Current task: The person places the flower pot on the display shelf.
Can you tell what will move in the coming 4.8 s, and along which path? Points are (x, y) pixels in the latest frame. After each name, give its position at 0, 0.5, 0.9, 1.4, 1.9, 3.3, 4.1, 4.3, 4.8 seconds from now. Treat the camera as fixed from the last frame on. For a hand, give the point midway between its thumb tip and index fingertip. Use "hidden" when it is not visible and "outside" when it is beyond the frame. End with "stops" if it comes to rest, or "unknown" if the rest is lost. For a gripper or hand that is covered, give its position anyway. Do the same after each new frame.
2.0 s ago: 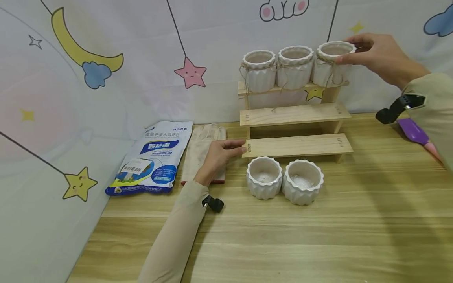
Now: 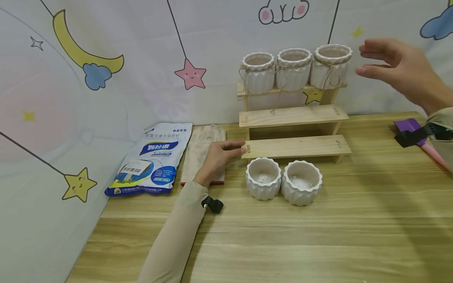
right hand: (357, 59) (349, 83) (338, 105) (321, 131) (311, 151) (302, 174) (301, 174) (301, 174) (304, 171)

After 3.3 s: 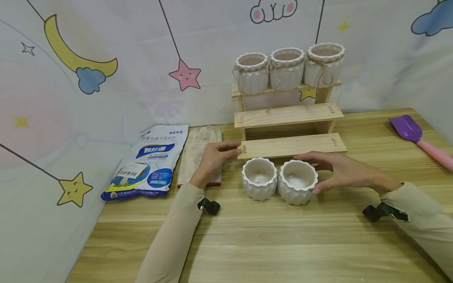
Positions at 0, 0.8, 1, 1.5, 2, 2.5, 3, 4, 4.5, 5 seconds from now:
white ribbed flower pot: (298, 182) (298, 183) (298, 182) (300, 179) (303, 168) (297, 147) (290, 128) (281, 111) (277, 108) (276, 107)
right hand: (298, 173) (297, 174) (297, 173) (300, 170) (302, 159) (299, 137) (290, 120) (280, 104) (276, 101) (275, 99)

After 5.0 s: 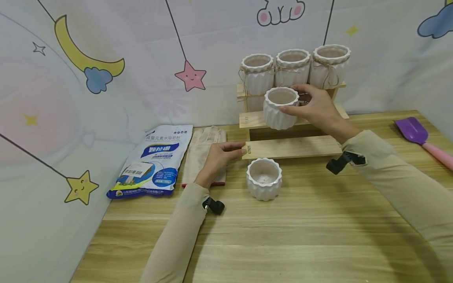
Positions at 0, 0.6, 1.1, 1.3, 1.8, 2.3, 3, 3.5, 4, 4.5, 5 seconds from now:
right hand: (281, 100) (280, 100) (292, 98) (297, 101) (292, 120) (281, 142) (269, 165) (265, 170) stops

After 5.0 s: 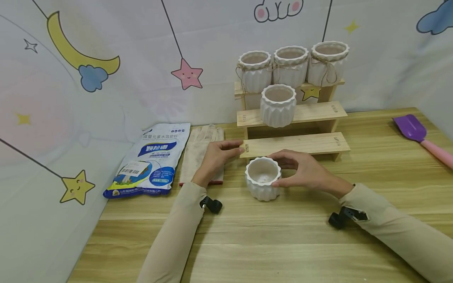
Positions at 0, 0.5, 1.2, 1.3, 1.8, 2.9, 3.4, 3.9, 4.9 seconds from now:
white ribbed flower pot: (263, 178) (266, 176) (277, 162) (279, 160) (286, 155) (300, 144) (313, 130) (318, 118) (317, 107)
right hand: (266, 171) (269, 167) (282, 154) (283, 152) (290, 146) (304, 135) (317, 122) (324, 110) (322, 100)

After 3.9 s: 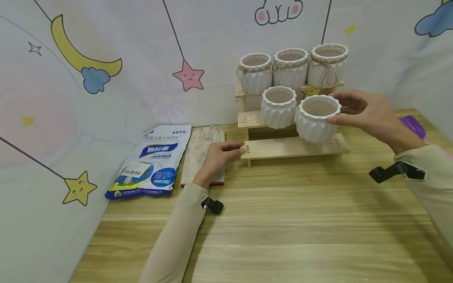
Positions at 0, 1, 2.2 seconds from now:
white ribbed flower pot: (318, 119) (317, 109) (316, 105)
right hand: (324, 111) (322, 102) (321, 98)

